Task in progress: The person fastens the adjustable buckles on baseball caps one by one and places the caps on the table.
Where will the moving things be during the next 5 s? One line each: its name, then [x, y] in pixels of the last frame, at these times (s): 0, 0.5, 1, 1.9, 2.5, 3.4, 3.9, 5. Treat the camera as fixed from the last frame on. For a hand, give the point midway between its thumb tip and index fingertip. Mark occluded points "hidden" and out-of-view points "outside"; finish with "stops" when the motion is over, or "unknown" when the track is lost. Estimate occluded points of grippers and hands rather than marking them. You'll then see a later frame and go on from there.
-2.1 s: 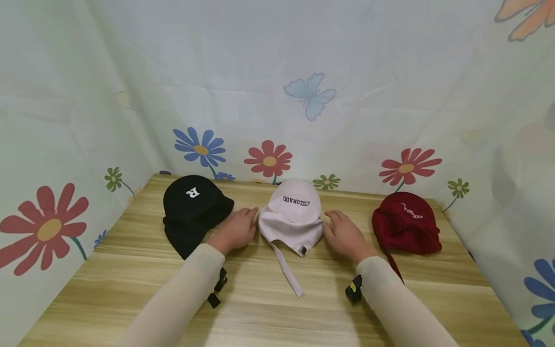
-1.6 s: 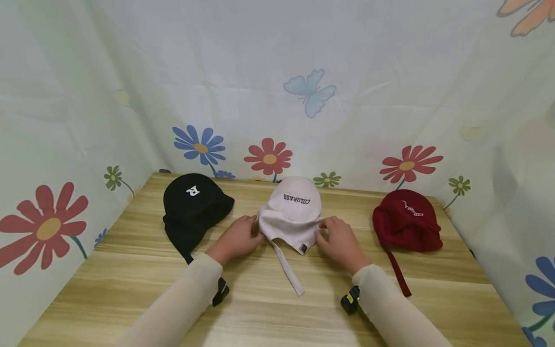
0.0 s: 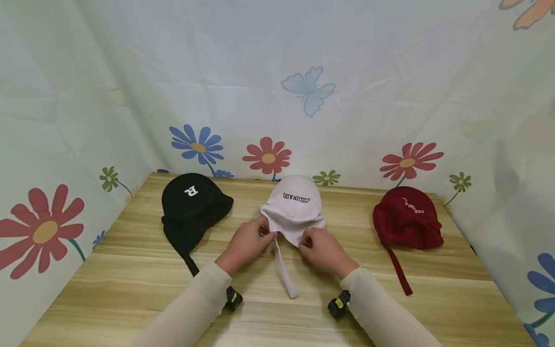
left hand: [268, 231] [263, 223] [248, 217] [263, 222] [263, 222] [261, 222] [261, 217] [267, 218]
right hand: [295, 245] [298, 236] [301, 229] [305, 219] [305, 224] [304, 230] [304, 233] [309, 218]

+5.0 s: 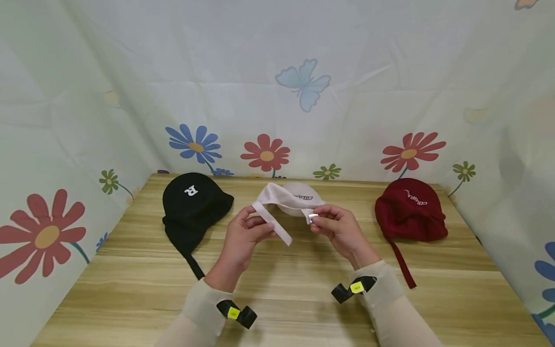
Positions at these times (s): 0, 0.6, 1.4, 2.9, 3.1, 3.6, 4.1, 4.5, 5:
left hand: [265, 215] [257, 208] [260, 209] [265, 199] [265, 199] [266, 200] stops
right hand: [307, 215] [307, 212] [309, 210] [297, 213] [296, 213] stops

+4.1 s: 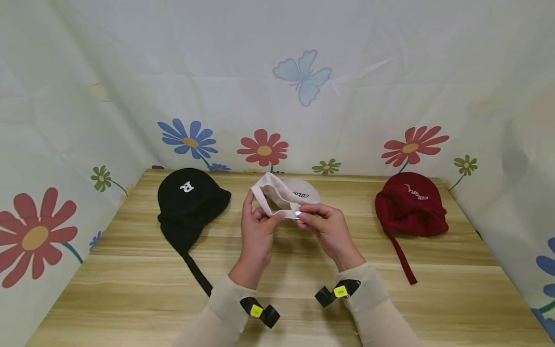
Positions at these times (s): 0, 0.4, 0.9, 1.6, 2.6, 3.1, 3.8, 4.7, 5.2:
right hand: [294, 211] [293, 212] [292, 213] [293, 214] [293, 217] [298, 221] stops

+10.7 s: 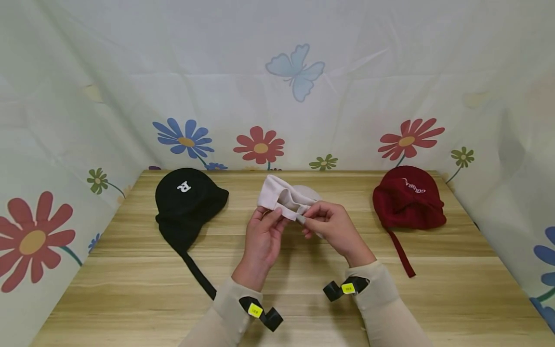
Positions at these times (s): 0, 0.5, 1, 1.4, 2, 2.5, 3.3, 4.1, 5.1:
pale pink COLORADO baseball cap: [288, 198] [288, 198] [288, 197] [288, 197] [286, 197] [287, 199] [293, 202] [290, 205] [292, 214]
left hand: [273, 205] [272, 205] [273, 206] [276, 207] [274, 205] [271, 205] [270, 203] [270, 207] [251, 207]
right hand: [297, 218] [301, 220] [296, 219] [300, 220] [293, 219] [294, 222] [324, 225] [313, 221] [314, 225]

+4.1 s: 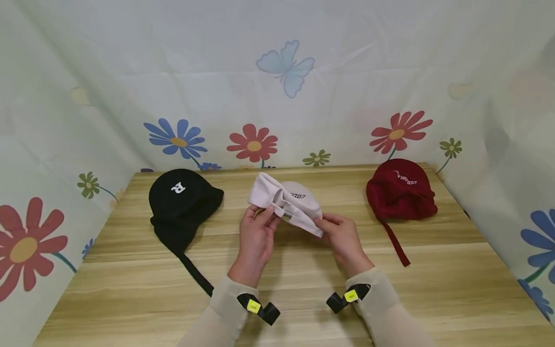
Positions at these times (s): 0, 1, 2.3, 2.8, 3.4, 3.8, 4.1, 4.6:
left hand: [265, 204] [246, 205] [247, 202] [247, 207] [248, 206] [247, 205] [244, 204] [232, 202]
right hand: [308, 216] [310, 221] [309, 195] [309, 200] [309, 199] [310, 197] [313, 192] [303, 180]

